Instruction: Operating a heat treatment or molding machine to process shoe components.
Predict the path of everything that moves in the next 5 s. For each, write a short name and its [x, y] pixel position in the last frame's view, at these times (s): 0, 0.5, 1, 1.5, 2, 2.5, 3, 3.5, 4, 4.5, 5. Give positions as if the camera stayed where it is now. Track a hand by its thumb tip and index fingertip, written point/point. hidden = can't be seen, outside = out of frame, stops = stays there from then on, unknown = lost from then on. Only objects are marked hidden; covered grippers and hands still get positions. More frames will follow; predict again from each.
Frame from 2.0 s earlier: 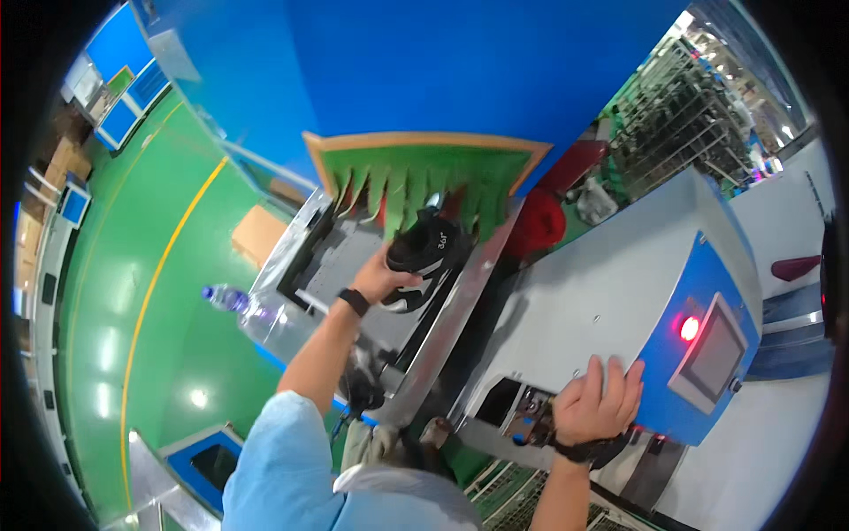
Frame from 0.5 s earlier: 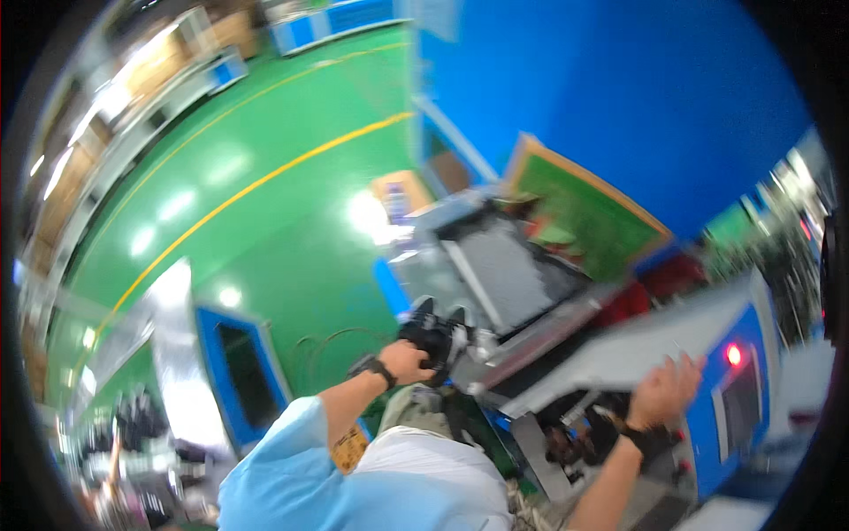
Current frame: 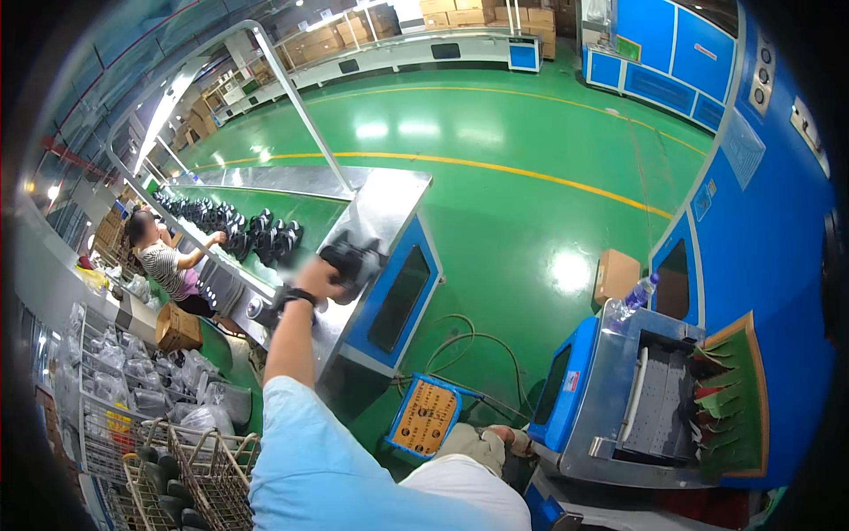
black sneaker with white trim: hidden hidden [676, 431] [663, 431] [620, 509] outside outside outside outside outside [533, 516]
left hand: [336, 290]/[330, 280] [525, 346]/[527, 337] [668, 415]/[683, 396] [661, 426]/[654, 418] [640, 478]/[636, 482] outside outside outside [584, 511]/[579, 515] outside [550, 520]/[537, 517]

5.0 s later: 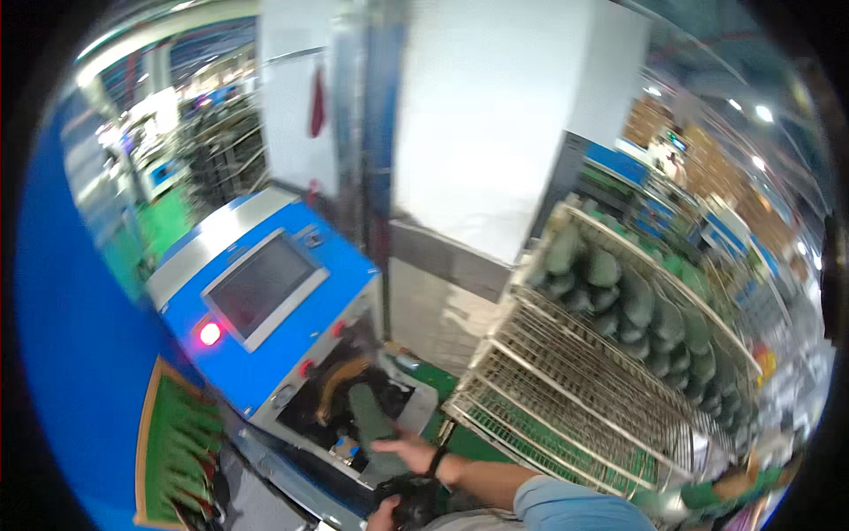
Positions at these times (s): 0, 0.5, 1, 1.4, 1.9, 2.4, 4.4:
black sneaker with white trim: [414, 502] [476, 469] [468, 462] [461, 455] outside hidden outside
green shoe last: [375, 427] [597, 361] [743, 391] hidden hidden hidden hidden
black sneaker with white trim: [199, 522] [199, 522] [199, 522] [199, 522] [199, 522] [195, 520] [381, 410]
left hand: [398, 496]/[408, 495] [428, 474]/[426, 473] [491, 442]/[473, 437] [397, 463]/[404, 463] outside [219, 517]/[205, 524] [386, 460]/[397, 466]
right hand: [386, 441]/[385, 427] [594, 418]/[616, 374] [742, 392]/[751, 386] [741, 378]/[745, 376] [390, 418]/[370, 403] [265, 392]/[244, 363] [391, 408]/[368, 369]

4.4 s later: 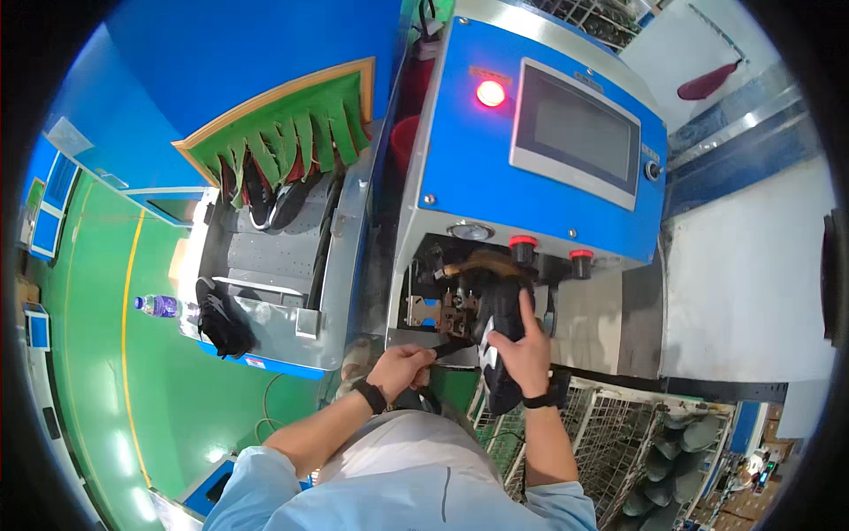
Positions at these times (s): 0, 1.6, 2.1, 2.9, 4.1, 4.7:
black sneaker with white trim: [223, 319] hidden hidden hidden outside hidden
black sneaker with white trim: [501, 339] [395, 412] [428, 423] [468, 434] outside hidden
green shoe last: hidden [457, 316] outside hidden hidden hidden
left hand: [433, 355]/[432, 369] [386, 374]/[396, 366] [471, 411]/[463, 385] [413, 404]/[404, 390] outside [278, 341]/[265, 326]
right hand: [497, 336]/[529, 289] [442, 331]/[461, 319] outside outside [426, 349]/[429, 334] [432, 177]/[445, 132]

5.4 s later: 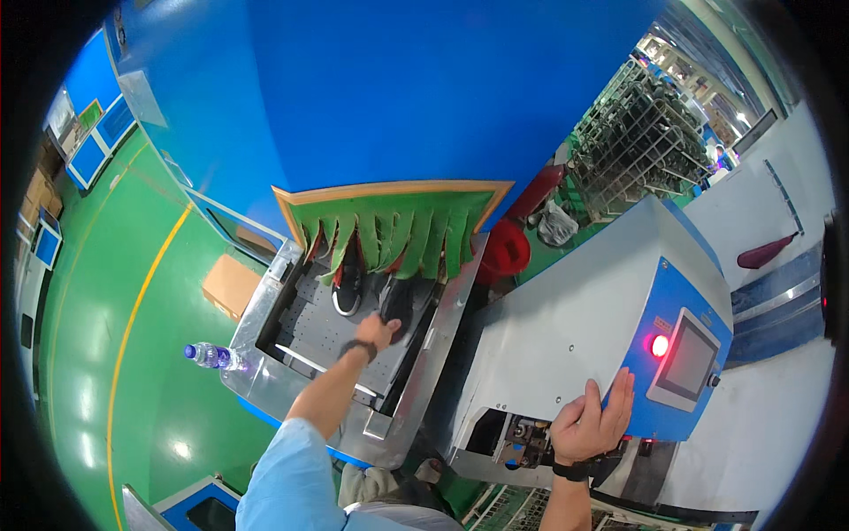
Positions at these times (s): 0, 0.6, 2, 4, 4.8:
black sneaker with white trim: [397, 305] [488, 473] [574, 501] outside outside
green shoe last: hidden hidden hidden [554, 499] [606, 515]
left hand: [397, 324]/[381, 326] [454, 503]/[445, 455] [490, 502]/[487, 507] outside/[463, 528] outside/[509, 527]
right hand: [593, 400]/[598, 380] [481, 482]/[524, 426] [572, 493]/[591, 464] [536, 524]/[561, 505] [600, 521]/[603, 523]

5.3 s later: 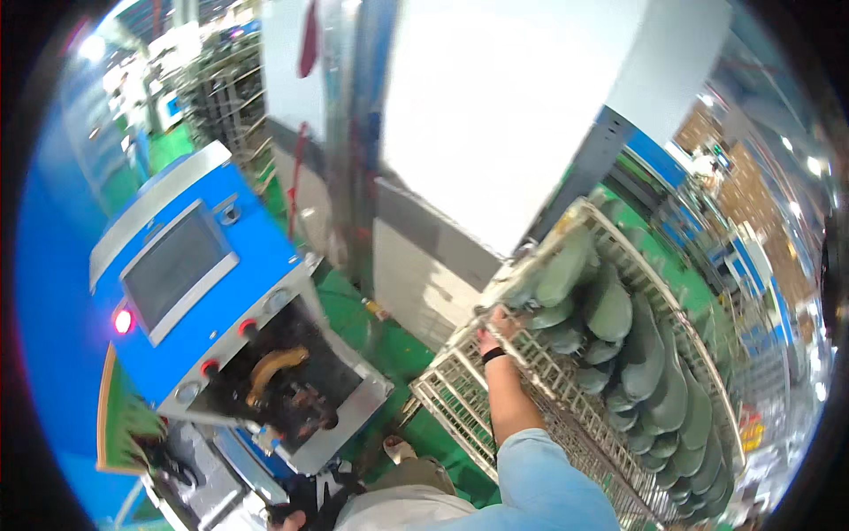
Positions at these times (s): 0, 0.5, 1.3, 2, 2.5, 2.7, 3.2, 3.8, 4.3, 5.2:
black sneaker with white trim: [318, 495] [226, 516] outside stops
black sneaker with white trim: [170, 463] [170, 463] [164, 463] [228, 480] [337, 476] [351, 472] [337, 480] [298, 414] [292, 408] [315, 502]
green shoe last: hidden hidden hidden [229, 472] [305, 450] [316, 441] [318, 461] hidden hidden [300, 425]
left hand: [294, 520]/[292, 514] outside [195, 465]/[187, 478] [280, 520]/[249, 487] [327, 488]/[322, 478] [348, 485]/[335, 477] [351, 516]/[346, 523] [305, 451]/[313, 451] [301, 447]/[311, 451] [315, 489]/[324, 485]
right hand: [484, 309]/[495, 312] [532, 308]/[524, 298] [457, 426]/[455, 418] [251, 470]/[238, 434] [349, 436]/[332, 446] [366, 435]/[347, 451] [362, 452]/[348, 435] [309, 413]/[286, 370] [298, 398]/[281, 358] [302, 439]/[303, 421]

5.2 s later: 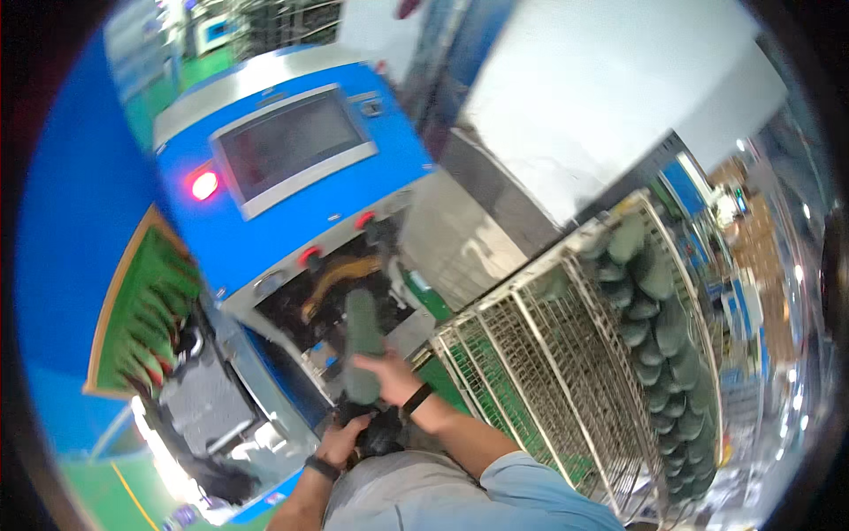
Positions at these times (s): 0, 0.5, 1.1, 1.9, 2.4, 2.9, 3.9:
black sneaker with white trim: [219, 478] [219, 478] [219, 478] [268, 526] outside hidden hidden
black sneaker with white trim: [371, 430] [376, 419] [329, 443] [276, 510] outside hidden hidden
green shoe last: [362, 345] [549, 355] hidden hidden hidden hidden hidden
black sneaker with white trim: hidden hidden hidden [187, 376] [187, 376] [187, 376] [243, 418]
left hand: [362, 418]/[368, 415] [362, 415]/[350, 414] [316, 475]/[309, 472] [304, 530]/outside outside [229, 391]/[227, 407] [254, 461]/[218, 421]
right hand: [365, 360]/[362, 343] [551, 345]/[564, 343] [550, 316]/[570, 307] [365, 376]/[352, 360] [336, 403]/[323, 394] [233, 259]/[213, 218] [275, 428]/[251, 333]

